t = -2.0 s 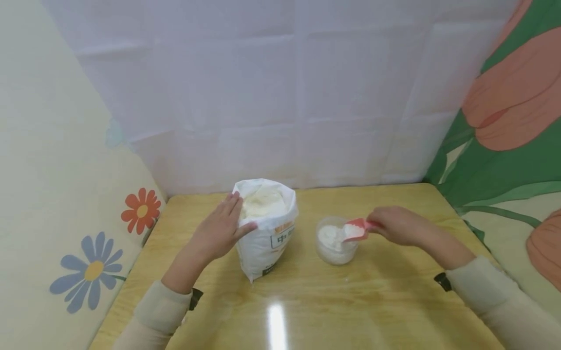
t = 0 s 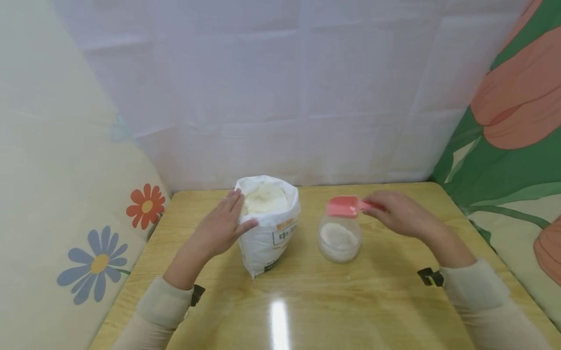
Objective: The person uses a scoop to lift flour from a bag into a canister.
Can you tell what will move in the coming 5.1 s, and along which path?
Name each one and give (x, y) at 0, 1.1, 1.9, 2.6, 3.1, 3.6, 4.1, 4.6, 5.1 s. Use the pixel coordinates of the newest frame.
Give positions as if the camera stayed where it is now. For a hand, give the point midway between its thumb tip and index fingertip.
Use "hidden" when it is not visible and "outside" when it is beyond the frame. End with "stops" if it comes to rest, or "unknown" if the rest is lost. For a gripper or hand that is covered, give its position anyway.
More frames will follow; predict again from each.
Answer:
red plastic scoop: (348, 206) (302, 193) (280, 199) (268, 206) (263, 205) (256, 204) stops
right hand: (365, 210) (319, 197) (296, 198) (279, 207) (271, 206) (263, 206) (261, 208) (260, 208) (266, 205)

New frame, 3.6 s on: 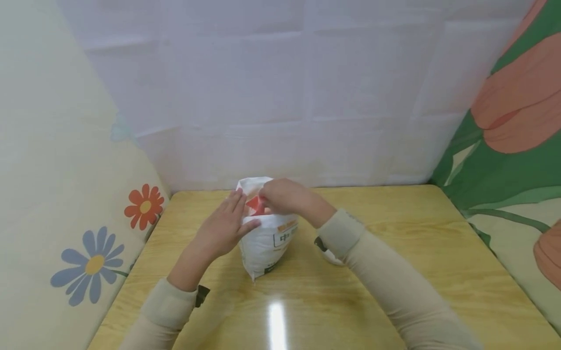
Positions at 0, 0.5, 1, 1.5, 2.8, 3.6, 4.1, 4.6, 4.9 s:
red plastic scoop: (257, 205) (256, 205) (256, 205) (257, 204) (275, 194) (291, 191) (312, 189) (337, 197) (348, 204)
right hand: (264, 208) (262, 209) (261, 210) (267, 206) (288, 195) (307, 192) (329, 193) (354, 202) (367, 212)

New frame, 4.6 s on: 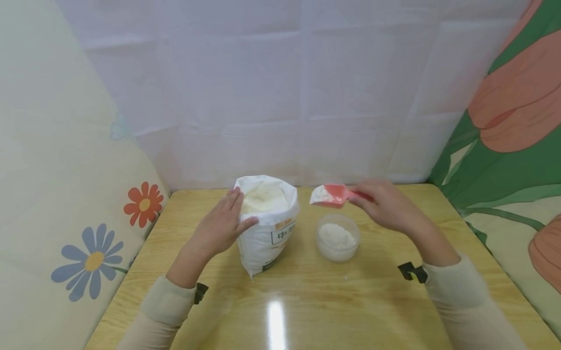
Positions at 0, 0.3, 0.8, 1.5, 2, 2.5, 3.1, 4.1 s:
red plastic scoop: (333, 195) (345, 202) (356, 218) (355, 222) (356, 217) (355, 220) (355, 220) (381, 220)
right hand: (350, 200) (363, 210) (372, 223) (371, 222) (374, 216) (372, 221) (372, 224) (395, 232)

